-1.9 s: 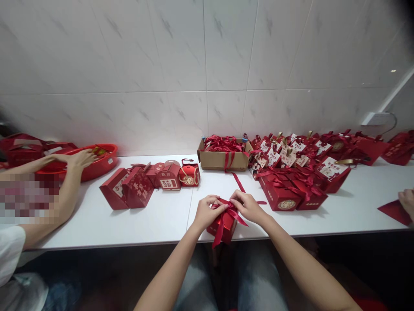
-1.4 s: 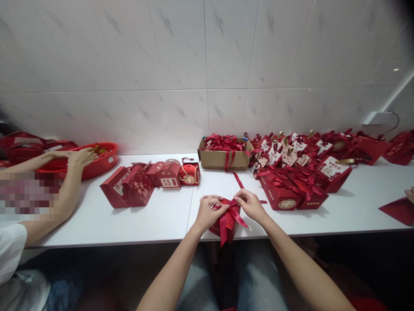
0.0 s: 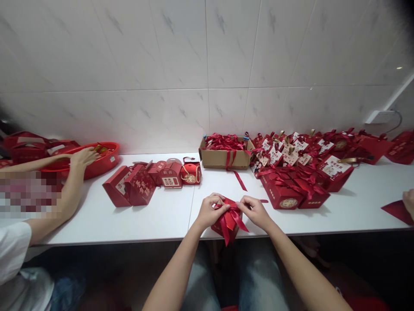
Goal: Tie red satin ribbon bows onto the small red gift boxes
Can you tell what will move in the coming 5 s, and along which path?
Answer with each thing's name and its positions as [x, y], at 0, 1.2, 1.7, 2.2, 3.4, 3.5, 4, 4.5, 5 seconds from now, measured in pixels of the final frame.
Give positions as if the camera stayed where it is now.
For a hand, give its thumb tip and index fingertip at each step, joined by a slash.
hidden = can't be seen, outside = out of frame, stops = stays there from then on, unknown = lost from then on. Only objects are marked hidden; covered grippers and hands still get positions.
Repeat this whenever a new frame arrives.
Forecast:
red gift box with satin bow: [227, 221] hidden hidden [331, 192] stops
small red gift box with rounded flaps: [171, 175] [171, 175] [171, 175] [171, 175] [167, 195] [173, 206] [201, 204] [205, 204] [210, 206]
short flat red strip: [263, 201] [263, 201] [263, 201] [263, 201] [263, 201] [263, 201] [258, 192] [252, 196] [254, 201]
left hand: [229, 205]/[219, 212] [209, 207]/[205, 203] [211, 208]/[207, 202] [208, 209]/[205, 203] [170, 194]/[140, 188] [174, 205]/[146, 194] [192, 207]/[199, 191] [199, 201]/[204, 195] [206, 203]/[208, 198]

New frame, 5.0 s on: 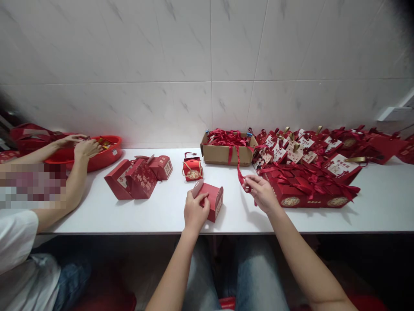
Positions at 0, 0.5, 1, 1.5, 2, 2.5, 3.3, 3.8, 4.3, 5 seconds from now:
small red gift box with rounded flaps: [210, 201] [213, 203] [213, 203] [214, 204] [215, 206] stops
long red satin ribbon: [241, 178] [233, 202] [232, 205] [232, 205] [233, 206] [232, 200] [232, 197] [233, 204] [233, 201] [206, 189]
left hand: [206, 198]/[208, 193] [208, 200]/[212, 194] [208, 200]/[212, 194] [208, 201]/[213, 195] [214, 198]/[221, 194] [221, 193]/[223, 196] [204, 188]/[202, 188] [202, 192]/[199, 187] [204, 186]/[203, 194] [175, 176]/[175, 178]
right hand: [247, 178]/[246, 178] [226, 194]/[231, 194] [226, 195]/[230, 195] [227, 194]/[231, 193] [226, 192]/[229, 190] [229, 186]/[224, 183] [214, 174]/[216, 181] [209, 190]/[219, 194] [209, 190]/[215, 195] [216, 187]/[217, 179]

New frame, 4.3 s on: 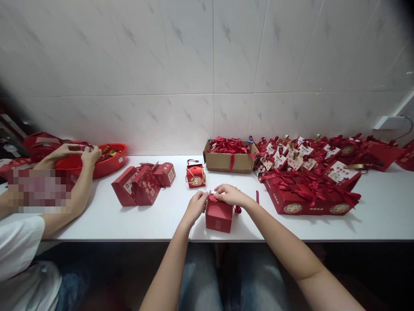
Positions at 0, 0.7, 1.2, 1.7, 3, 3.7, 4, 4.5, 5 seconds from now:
long red satin ribbon: [237, 207] [211, 196] [221, 199] [228, 200] [223, 203] [226, 203] [224, 206] [224, 205] [223, 202]
left hand: [208, 193]/[207, 201] [181, 183]/[180, 184] [185, 191]/[182, 195] [204, 196]/[202, 198] [216, 208]/[216, 206] [209, 208]/[202, 213] [205, 205]/[198, 216] [202, 205]/[198, 213] [179, 203]/[180, 206]
right hand: [213, 197]/[219, 202] [220, 194]/[221, 186] [234, 212]/[236, 212] [238, 202]/[241, 213] [224, 208]/[230, 208] [234, 202]/[240, 210] [236, 205]/[246, 214] [253, 204]/[257, 211] [270, 197]/[270, 198]

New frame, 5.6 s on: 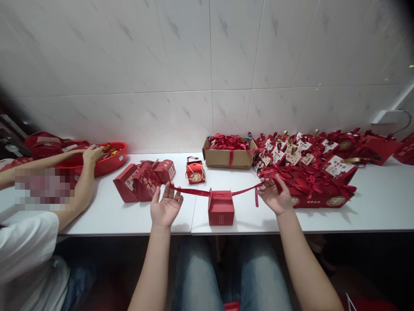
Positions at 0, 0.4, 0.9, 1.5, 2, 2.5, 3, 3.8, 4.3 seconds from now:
long red satin ribbon: [221, 195] [221, 195] [221, 195] [221, 194] [217, 178] [220, 168] [220, 170] [222, 200] [222, 199]
left hand: [162, 188]/[167, 184] [180, 176]/[174, 173] [208, 163]/[206, 160] [220, 170]/[216, 182] [211, 171]/[215, 177] [214, 169]/[214, 166] [203, 167]/[199, 166] [179, 208]/[178, 209] [199, 195]/[197, 191]
right hand: [275, 175]/[269, 181] [263, 174]/[265, 164] [230, 163]/[230, 163] [223, 162]/[222, 170] [224, 176]/[224, 180] [227, 160]/[224, 160] [233, 165]/[234, 173] [270, 204]/[273, 211] [253, 197]/[255, 204]

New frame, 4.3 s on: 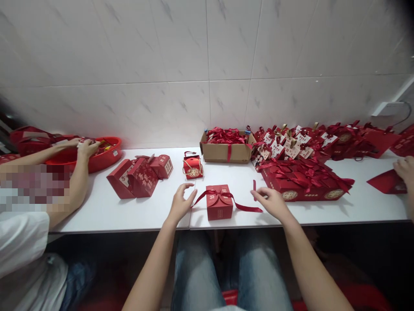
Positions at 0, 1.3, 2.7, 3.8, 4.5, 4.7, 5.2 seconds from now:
left hand: [196, 190]/[194, 187] [223, 184]/[221, 188] [214, 171]/[217, 175] [212, 192]/[213, 190] [213, 190]/[217, 188] [212, 190]/[212, 188] [216, 199]/[217, 199]
right hand: [251, 192]/[253, 199] [222, 192]/[218, 191] [216, 191]/[216, 197] [218, 191]/[214, 191] [217, 191]/[218, 198] [218, 189]/[217, 196] [226, 193]/[222, 192]

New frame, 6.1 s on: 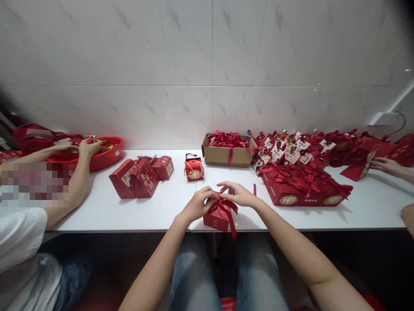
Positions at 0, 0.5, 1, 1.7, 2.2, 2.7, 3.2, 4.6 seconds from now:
left hand: [215, 199]/[220, 200] [212, 199]/[216, 198] [216, 193]/[216, 195] [219, 195]/[220, 201] [217, 193]/[218, 197] [220, 201]/[220, 203] [220, 191]/[219, 195] [222, 200]/[216, 202]
right hand: [221, 194]/[216, 186] [227, 196]/[217, 199] [231, 200]/[216, 204] [229, 199]/[216, 205] [230, 199]/[217, 204] [230, 200]/[217, 204] [230, 201]/[215, 206] [229, 194]/[228, 195]

